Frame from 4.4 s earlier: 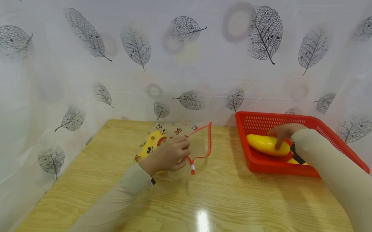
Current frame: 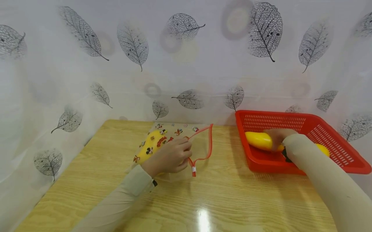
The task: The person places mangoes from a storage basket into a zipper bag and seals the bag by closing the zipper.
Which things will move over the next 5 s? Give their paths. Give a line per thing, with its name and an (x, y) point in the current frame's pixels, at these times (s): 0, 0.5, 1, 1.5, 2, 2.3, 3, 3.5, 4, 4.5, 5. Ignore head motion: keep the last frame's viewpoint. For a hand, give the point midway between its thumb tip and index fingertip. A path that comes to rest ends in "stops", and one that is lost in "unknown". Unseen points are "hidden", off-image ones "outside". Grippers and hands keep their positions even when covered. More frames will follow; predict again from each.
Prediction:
yellow mango: (264, 141) (264, 141) (265, 139) (266, 133) (266, 131) (266, 130) (269, 129) (268, 126) (270, 120) (267, 120) (261, 120)
right hand: (267, 143) (267, 142) (269, 139) (267, 135) (264, 136) (265, 135) (266, 133) (267, 129) (270, 122) (268, 122) (262, 122)

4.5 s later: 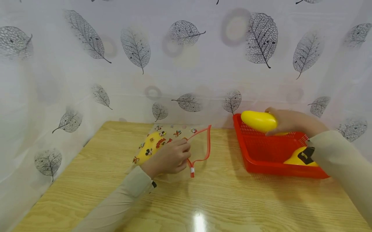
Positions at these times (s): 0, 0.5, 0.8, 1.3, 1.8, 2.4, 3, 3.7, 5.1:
yellow mango: (264, 122) (258, 123) (253, 122) (244, 123) (237, 126) (228, 131) (223, 137) (215, 142) (206, 144)
right hand: (265, 124) (259, 124) (255, 124) (247, 124) (240, 127) (233, 132) (228, 137) (221, 143) (211, 145)

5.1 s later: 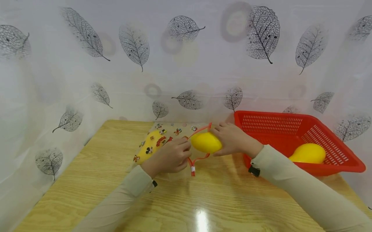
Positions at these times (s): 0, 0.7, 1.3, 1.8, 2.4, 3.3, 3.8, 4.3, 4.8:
clear cartoon-print bag with red zipper: (174, 146) (174, 145) (174, 146) (174, 146) (174, 146) (172, 143) (172, 143) (175, 139) (176, 136)
yellow mango: (207, 142) (202, 144) (200, 145) (200, 145) (199, 149) (197, 146) (198, 146) (197, 139) (197, 135)
yellow mango: (151, 146) (151, 146) (151, 146) (151, 146) (151, 146) (151, 146) (151, 146) (159, 155) (162, 150)
left hand: (187, 159) (188, 158) (188, 159) (189, 159) (188, 160) (187, 156) (187, 154) (178, 141) (179, 143)
right hand: (211, 143) (206, 145) (203, 145) (202, 144) (201, 142) (199, 137) (199, 138) (197, 123) (195, 119)

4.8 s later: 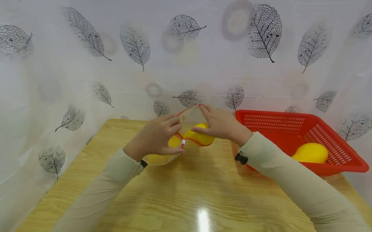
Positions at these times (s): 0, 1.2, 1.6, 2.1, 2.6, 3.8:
clear cartoon-print bag with red zipper: (177, 135) (176, 137) (176, 139) (174, 131) (170, 128) (177, 142)
yellow mango: (198, 135) (195, 134) (194, 132) (189, 119) (180, 121) (180, 132)
yellow mango: (163, 150) (163, 154) (164, 156) (169, 146) (164, 145) (157, 146)
left hand: (180, 143) (180, 142) (182, 145) (165, 122) (154, 110) (191, 163)
right hand: (196, 118) (195, 121) (196, 120) (196, 104) (190, 101) (192, 129)

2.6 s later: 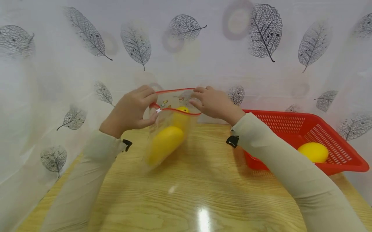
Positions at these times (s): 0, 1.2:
clear cartoon-print bag with red zipper: (171, 128) (177, 141)
yellow mango: (181, 120) (181, 131)
left hand: (155, 110) (191, 162)
right hand: (190, 100) (192, 129)

